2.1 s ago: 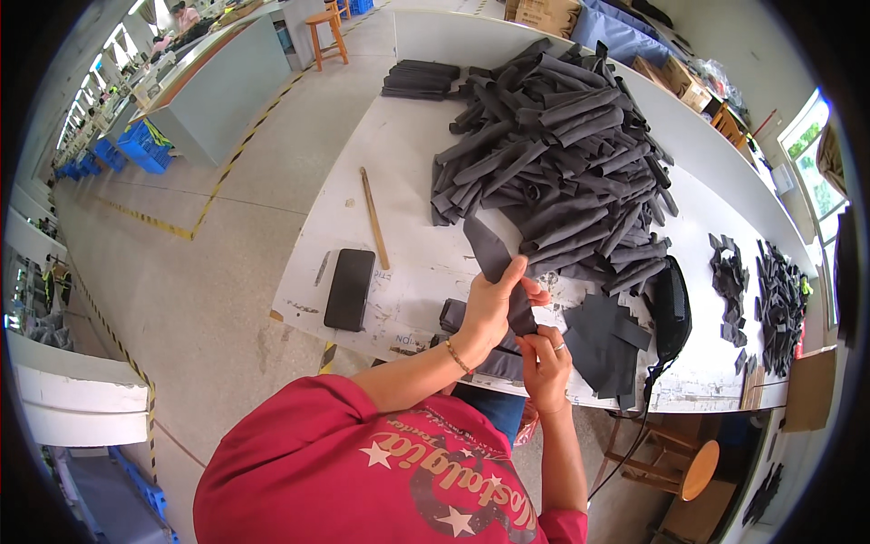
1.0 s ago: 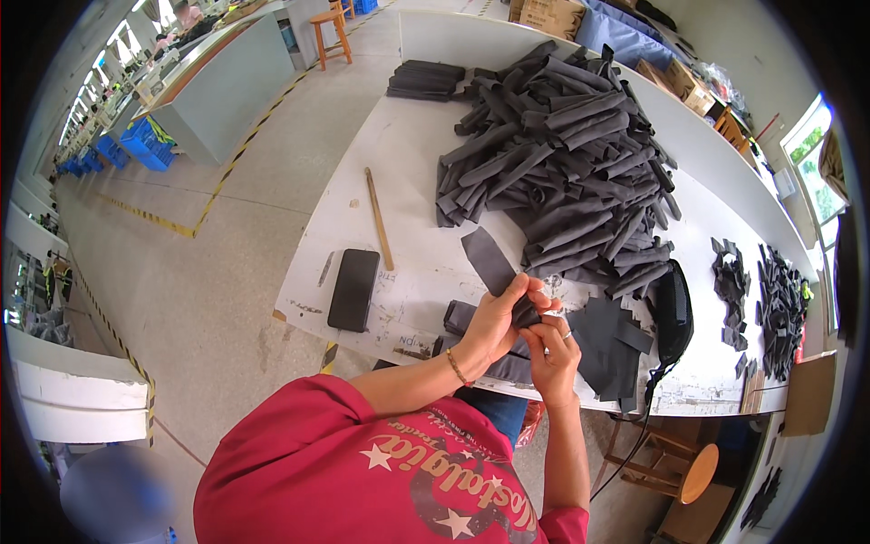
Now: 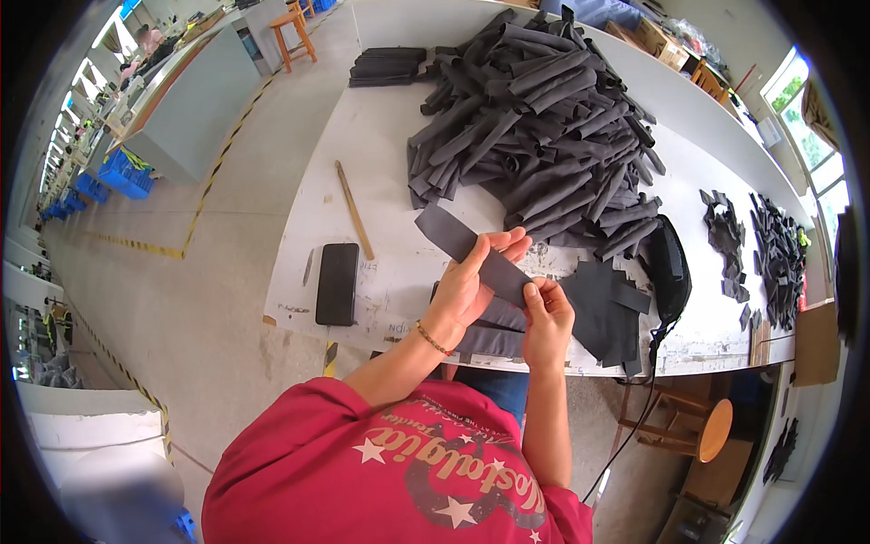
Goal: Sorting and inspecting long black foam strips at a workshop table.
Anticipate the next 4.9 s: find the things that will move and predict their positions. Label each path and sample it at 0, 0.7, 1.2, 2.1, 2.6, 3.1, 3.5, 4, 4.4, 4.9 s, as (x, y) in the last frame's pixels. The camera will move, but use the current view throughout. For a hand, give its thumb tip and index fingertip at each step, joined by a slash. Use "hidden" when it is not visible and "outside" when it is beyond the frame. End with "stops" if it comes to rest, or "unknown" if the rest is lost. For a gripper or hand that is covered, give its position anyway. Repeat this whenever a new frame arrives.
dark gray fabric sleeve: (476, 256) (480, 265) (502, 257) (521, 256) (533, 279) (528, 282) (531, 286) (523, 282) (532, 279) (531, 275)
left hand: (479, 236)/(507, 234) (494, 277)/(501, 274) (506, 273)/(509, 280) (519, 295)/(515, 302) (519, 319)/(509, 330) (516, 297)/(513, 299) (513, 298)/(516, 302) (512, 275)/(514, 283) (513, 282)/(511, 290) (512, 309)/(515, 318)
right hand: (535, 283)/(528, 286) (525, 310)/(533, 305) (527, 300)/(535, 293) (541, 294)/(541, 285) (541, 298)/(536, 290) (525, 296)/(532, 304) (547, 300)/(521, 287) (535, 293)/(531, 299) (538, 289)/(533, 296) (536, 307)/(523, 300)

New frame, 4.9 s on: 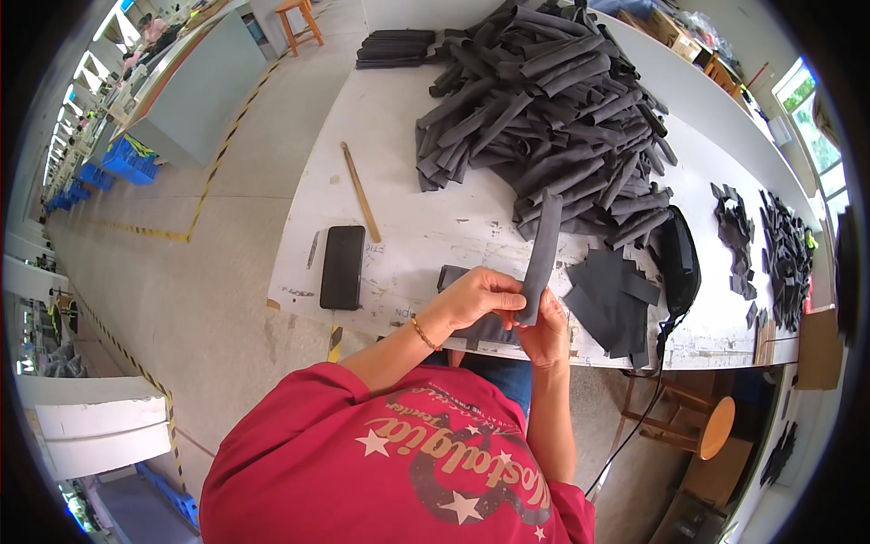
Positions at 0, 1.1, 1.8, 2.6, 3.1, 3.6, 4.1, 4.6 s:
dark gray fabric sleeve: (542, 261) (485, 290) (507, 292) stops
dark gray fabric sleeve: hidden hidden hidden (515, 183) (501, 211) (499, 209) (501, 216) (506, 219)
flat black insert strip: hidden hidden (580, 292) (559, 281) (557, 288) (551, 292) (556, 275) (568, 271)
left hand: (522, 296)/(525, 304) (459, 291)/(449, 272) (558, 183)/(552, 175) (512, 191)/(524, 198) (510, 215)/(519, 202) (506, 218)/(515, 210) (510, 215)/(517, 216) (524, 229)/(528, 214)
right hand: (546, 294)/(534, 287) (526, 296)/(535, 289) (574, 324)/(584, 309) (546, 299)/(567, 291) (547, 303)/(569, 274) (546, 308)/(564, 277) (557, 290)/(561, 269) (565, 282)/(571, 259)

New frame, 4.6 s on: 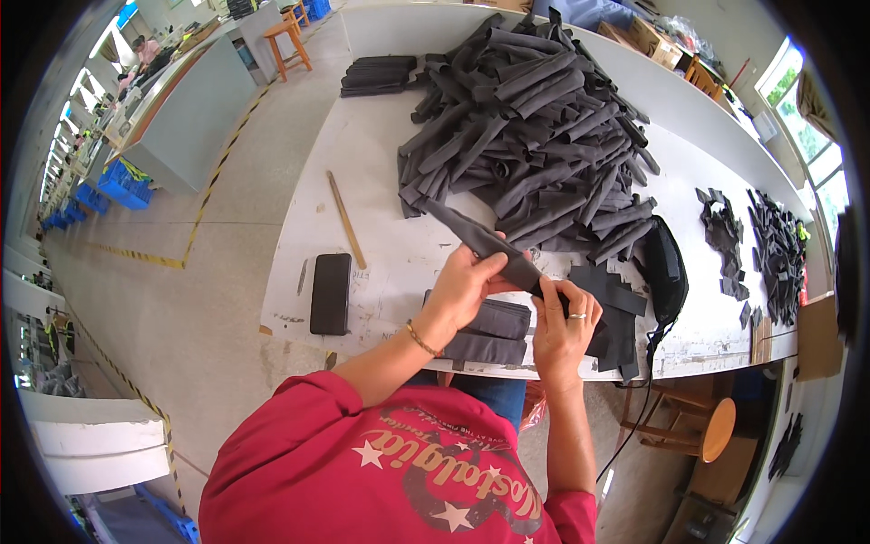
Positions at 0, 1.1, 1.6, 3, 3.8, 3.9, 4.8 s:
dark gray fabric sleeve: (483, 242) (439, 227) (451, 247) (482, 247) (484, 251) (485, 255) (470, 350)
flat black insert strip: (546, 290) (504, 283) hidden hidden hidden hidden hidden
left hand: (501, 251)/(505, 235) (500, 252)/(518, 253) (486, 236)/(513, 233) (452, 236)/(455, 227) (443, 229)/(444, 230) (445, 230)/(446, 231) (434, 341)/(422, 341)
right hand: (544, 300)/(548, 277) (509, 307)/(518, 298) (527, 301)/(533, 298) (530, 302)/(545, 294) (530, 288)/(529, 295) (533, 291)/(533, 299) (524, 352)/(534, 351)

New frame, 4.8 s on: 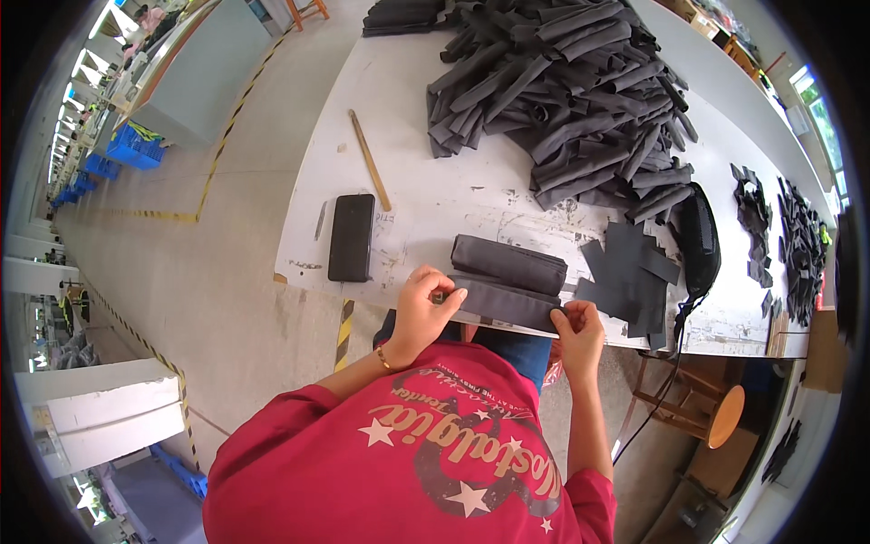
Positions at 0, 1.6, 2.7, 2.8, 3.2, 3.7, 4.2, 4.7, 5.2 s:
dark gray fabric sleeve: (504, 303) (522, 308) stops
dark gray fabric sleeve: hidden (578, 188) (553, 170) (551, 174) (553, 189) (556, 188) (510, 169) (496, 170) (492, 175)
flat black insert strip: (601, 295) (608, 280) (605, 266) (604, 263) (601, 259) (607, 254) (580, 267) (566, 253) (557, 248)
left hand: (463, 291)/(450, 291) (567, 177)/(566, 177) (557, 178)/(568, 178) (553, 181)/(565, 180) (553, 193)/(567, 193) (557, 200)/(572, 199) (579, 217)/(589, 198) (555, 190)/(569, 198) (545, 195)/(560, 207)
right hand: (556, 309)/(565, 308) (633, 273)/(639, 262) (597, 286)/(611, 260) (598, 282)/(608, 257) (601, 273)/(605, 251) (608, 271)/(614, 247) (565, 270)/(592, 247) (553, 275)/(569, 264) (554, 272)/(562, 266)

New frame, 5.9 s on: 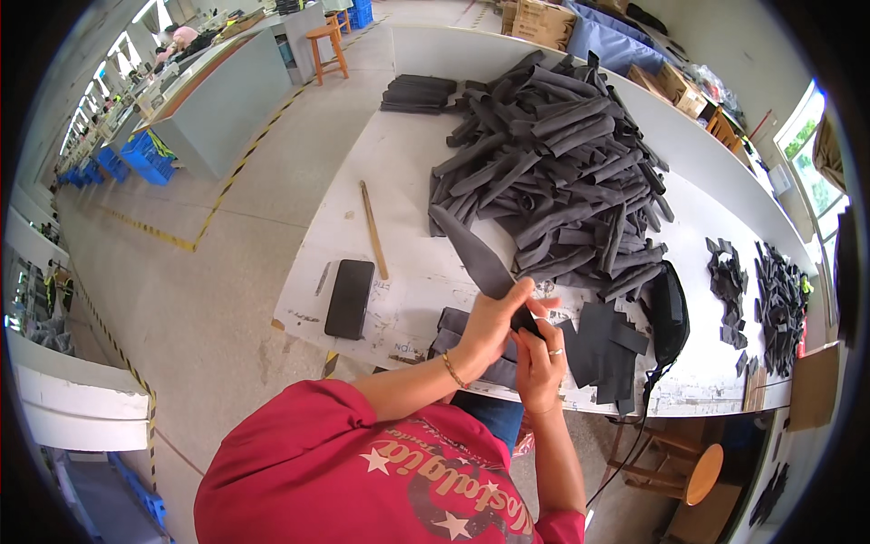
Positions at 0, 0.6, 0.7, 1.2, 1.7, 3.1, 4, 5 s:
dark gray fabric sleeve: (478, 258) (489, 270) (490, 269) (491, 275) (489, 275) (492, 335) (499, 339) (499, 339)
dark gray fabric sleeve: hidden hidden hidden hidden hidden (555, 270) (553, 288) (505, 260)
left hand: (524, 278)/(525, 294) (500, 251)/(521, 249) (507, 259)/(527, 262) (513, 277)/(533, 285) (515, 277)/(538, 284) (466, 307)/(454, 300) (550, 282)/(543, 280) (520, 255)/(520, 263)
right hand: (520, 338)/(525, 333) (527, 344)/(538, 334) (527, 341)/(537, 334) (525, 337)/(535, 334) (522, 329)/(533, 323) (534, 346)/(542, 344) (555, 356)/(568, 353) (553, 346)/(569, 332)

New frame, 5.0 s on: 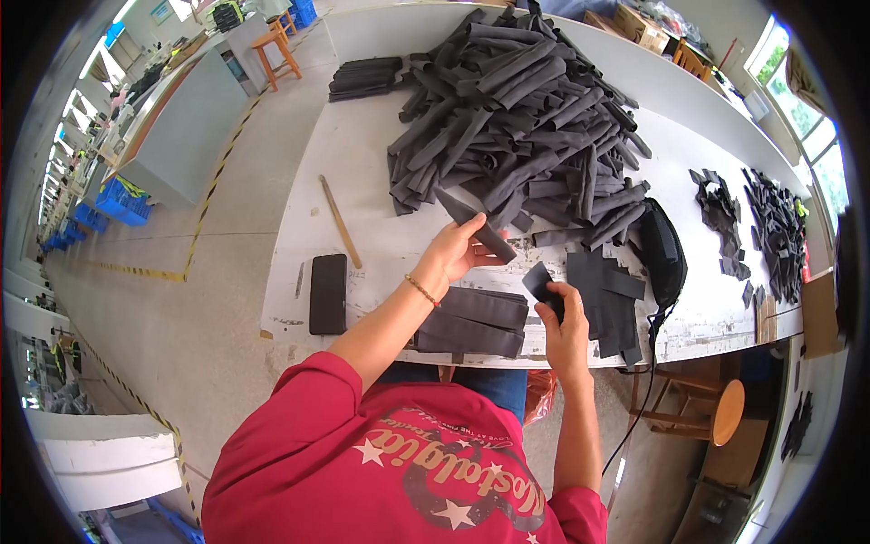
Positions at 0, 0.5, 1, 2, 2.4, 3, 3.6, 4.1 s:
dark gray fabric sleeve: (474, 224) (484, 234) (488, 238) (445, 213) (463, 235) (465, 245) (457, 240) (476, 256)
flat black insert strip: (546, 291) (540, 287) (542, 283) (501, 275) hidden hidden hidden hidden
left hand: (488, 216)/(492, 225) (499, 232)/(496, 225) (508, 242)/(505, 230) (495, 232)/(509, 238) (491, 230)/(513, 226) (485, 240)/(508, 244) (473, 231)/(507, 228) (441, 229)/(460, 224)
right hand: (540, 306)/(555, 288) (545, 303)/(544, 281) (552, 296)/(549, 275) (505, 293)/(517, 278) (518, 292)/(523, 290) (518, 293)/(524, 290) (505, 284)/(516, 284) (522, 288)/(533, 286)

